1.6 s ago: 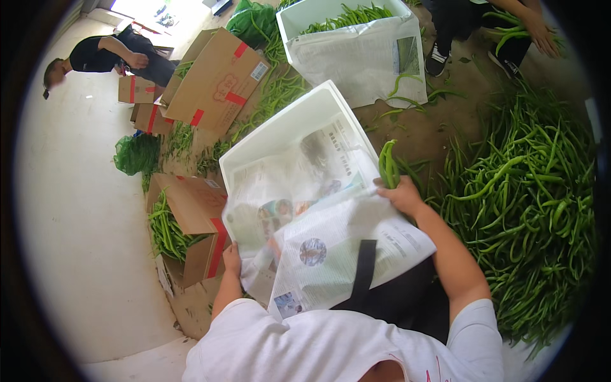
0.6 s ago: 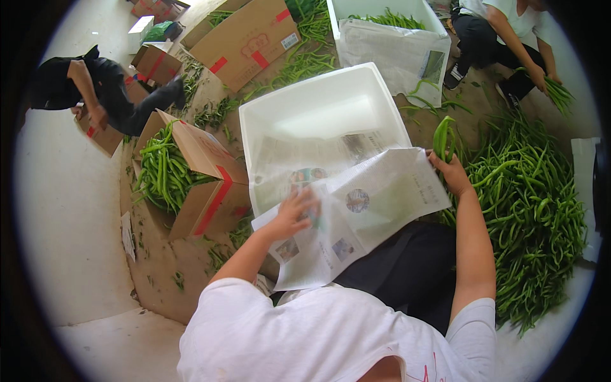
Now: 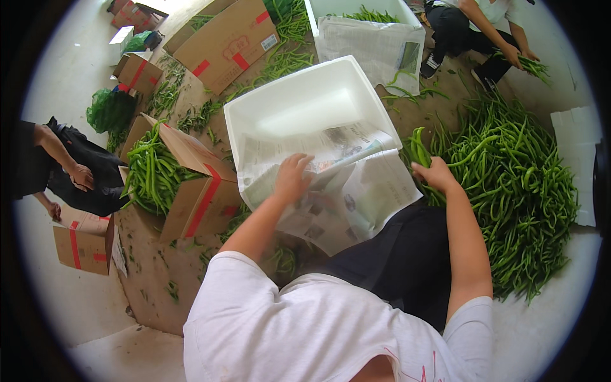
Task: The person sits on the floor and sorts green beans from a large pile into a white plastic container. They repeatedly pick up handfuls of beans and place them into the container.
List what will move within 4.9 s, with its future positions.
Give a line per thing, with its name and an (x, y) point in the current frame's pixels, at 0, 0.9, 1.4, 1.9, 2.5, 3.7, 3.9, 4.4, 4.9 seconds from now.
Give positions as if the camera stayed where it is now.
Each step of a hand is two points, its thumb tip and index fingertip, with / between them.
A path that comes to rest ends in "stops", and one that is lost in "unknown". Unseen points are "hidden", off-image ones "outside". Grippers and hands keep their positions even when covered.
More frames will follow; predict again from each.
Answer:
newspaper sheet: (329, 186) (331, 191) (333, 185) (328, 206) (328, 202) (340, 174) (344, 175) (338, 184) (342, 177)
small bunch of green peppers: (419, 158) (388, 184) (417, 189) (392, 172) (358, 134) (359, 126) stops
bunch of long green peppers: hidden hidden hidden hidden hidden (392, 154) (400, 147) (480, 166) (501, 175)
left hand: (313, 173)/(312, 157) (328, 145)/(319, 144) (314, 123)/(307, 114) (313, 189)/(319, 174) (317, 155)/(309, 137) (329, 127)/(344, 142) (344, 196)/(353, 172) (394, 181)/(391, 176) (489, 191)/(485, 173)
right hand: (414, 170)/(419, 172) (392, 174)/(386, 167) (414, 168)/(406, 166) (366, 166)/(366, 165) (353, 116)/(357, 115) (393, 171)/(400, 164) (401, 159)/(408, 153) (487, 156)/(482, 148) (526, 188)/(516, 178)

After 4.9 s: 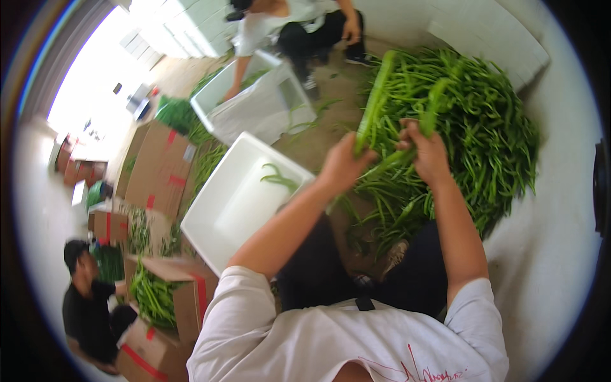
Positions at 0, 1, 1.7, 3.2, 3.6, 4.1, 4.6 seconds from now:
newspaper sheet: (288, 225) (289, 211) stops
bunch of long green peppers: (387, 134) (279, 161) (290, 146) (265, 189) (276, 184) (276, 179) (275, 175)
few green peppers: hidden hidden hidden (315, 158) (339, 151) (338, 159) (332, 156)
left hand: (378, 157)/(367, 145) (251, 180)/(255, 171) (298, 146)/(299, 147) (275, 188)/(276, 191) (284, 187)/(277, 188) (291, 185)/(281, 188) (294, 185)/(279, 179)
right hand: (412, 123)/(402, 123) (329, 120)/(318, 118) (348, 216)/(354, 206) (325, 161)/(323, 155) (342, 145)/(336, 146) (341, 160)/(335, 162) (335, 161)/(328, 162)

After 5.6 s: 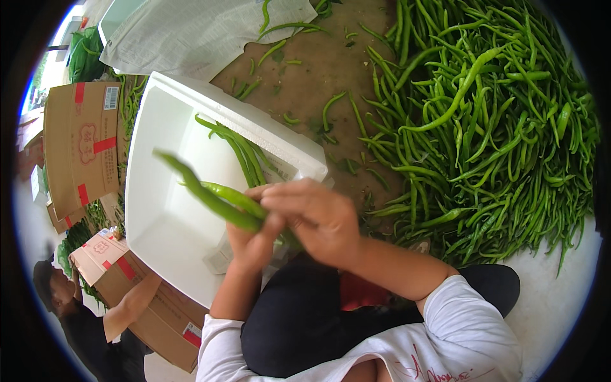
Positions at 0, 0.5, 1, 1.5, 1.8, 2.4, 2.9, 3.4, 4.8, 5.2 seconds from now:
few green peppers: (234, 205) (257, 174) (272, 172) (142, 375) (124, 355) hidden hidden hidden hidden hidden
open cardboard box with red tape: (158, 308) (158, 308) (158, 308) (158, 308) (157, 311) (166, 315) (204, 342) (166, 319) stops
handful of green peppers: hidden hidden hidden hidden hidden hidden hidden hidden (376, 159) (386, 144)
left hand: (270, 207)/(268, 189) (275, 173)/(287, 173) (305, 187)/(318, 168) (125, 363)/(122, 354) (141, 348)/(141, 360) (194, 353)/(185, 352) (185, 370)/(174, 371) (353, 200)/(347, 186) (385, 158)/(380, 143) (388, 149)/(375, 109)
right hand: (290, 205)/(280, 192) (368, 159)/(371, 151) (352, 201)/(343, 176) (364, 281)/(361, 248) (404, 252)/(404, 224) (408, 256)/(410, 234) (402, 222)/(408, 207) (428, 180)/(426, 167) (433, 181)/(419, 178) (500, 164)/(479, 171)

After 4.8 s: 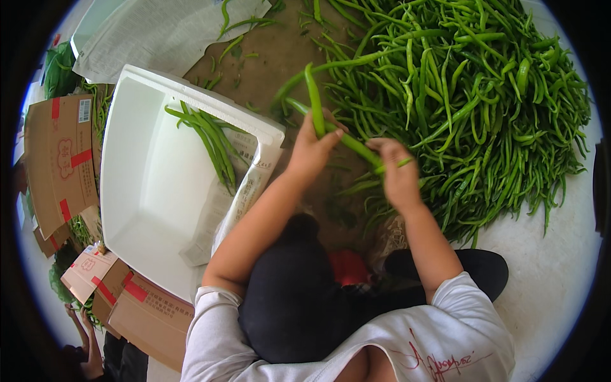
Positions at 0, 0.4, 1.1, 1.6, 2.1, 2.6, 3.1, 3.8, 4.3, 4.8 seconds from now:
handful of green peppers: (329, 129) (333, 110) (315, 143) (351, 142) (340, 115) (146, 190) (212, 117) (205, 124) stops
single long green pepper: hidden hidden hidden hidden hidden hidden hidden (334, 66) (299, 34) (231, 130)
left hand: (340, 130)/(335, 116) (339, 117)/(323, 82) (326, 124)/(327, 123) (360, 141)/(358, 128) (364, 153)/(359, 103) (122, 170)/(129, 149) (206, 124)/(187, 133) (199, 119)/(185, 104) (287, 117)/(288, 103) (235, 124)/(244, 117)
right hand: (391, 144)/(378, 145) (458, 119)/(436, 128) (365, 157)/(376, 148) (367, 146)/(370, 119) (358, 134)/(379, 89) (381, 144)/(384, 108) (356, 148)/(358, 127) (319, 94)/(319, 89) (327, 79)/(319, 78) (359, 134)/(369, 115)

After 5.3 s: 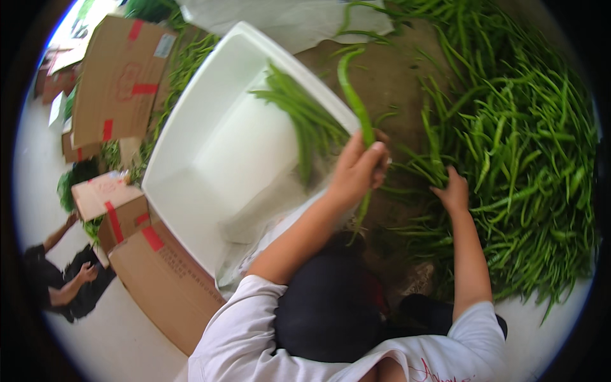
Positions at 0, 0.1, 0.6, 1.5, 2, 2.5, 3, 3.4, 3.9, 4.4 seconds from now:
single long green pepper: (366, 134) (367, 133) (118, 243) hidden hidden hidden hidden hidden hidden hidden
bunch of curved green peppers: (437, 164) (434, 166) (531, 226) (513, 353) (494, 328) (469, 333) (464, 342) (477, 341) (497, 322) (491, 317)
bunch of straight green peppers: hidden hidden hidden hidden hidden hidden (416, 330) (426, 358) outside (138, 337)
left hand: (380, 145)/(383, 139) (381, 147)/(386, 140) (137, 250)/(131, 234) (146, 338)/(135, 324) (445, 349)/(460, 331) (461, 333)/(460, 318) (448, 327)/(444, 316) (439, 363)/(458, 346) outside (144, 339)/(144, 339)
right hand: (435, 188)/(446, 171) (438, 191)/(448, 174) (517, 220)/(528, 207) (510, 358)/(524, 338) (491, 339)/(490, 317) (451, 349)/(457, 330) (472, 342)/(464, 326) (473, 349)/(483, 326) (484, 330)/(496, 310) (486, 329)/(494, 304)

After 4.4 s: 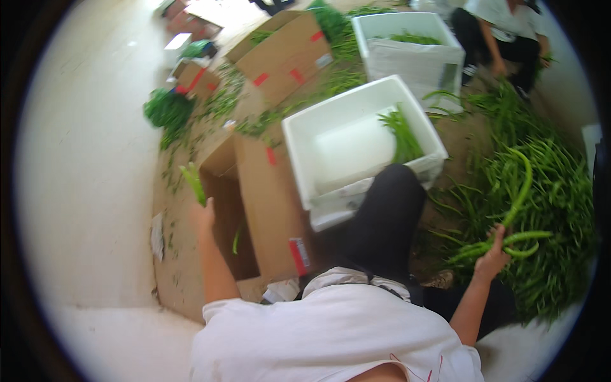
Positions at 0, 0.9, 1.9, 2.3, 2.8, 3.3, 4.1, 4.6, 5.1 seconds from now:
bunch of curved green peppers: (504, 224) (517, 248) (503, 227) (514, 187) (477, 136) (467, 112) (483, 134) (497, 160) (479, 130)
left hand: (209, 193)/(200, 200) (465, 147)/(474, 156) (212, 173)/(207, 177) (487, 193)/(488, 183) (496, 128)/(491, 132) (476, 106)/(473, 108) (497, 145)/(491, 142) (499, 172)/(506, 170) (490, 125)/(491, 124)
right hand: (503, 228)/(504, 220) (536, 245)/(521, 234) (522, 214)/(515, 211) (526, 183)/(515, 186) (454, 237)/(458, 233) (473, 208)/(476, 208) (508, 183)/(500, 179) (524, 183)/(524, 174) (513, 176)/(517, 163)

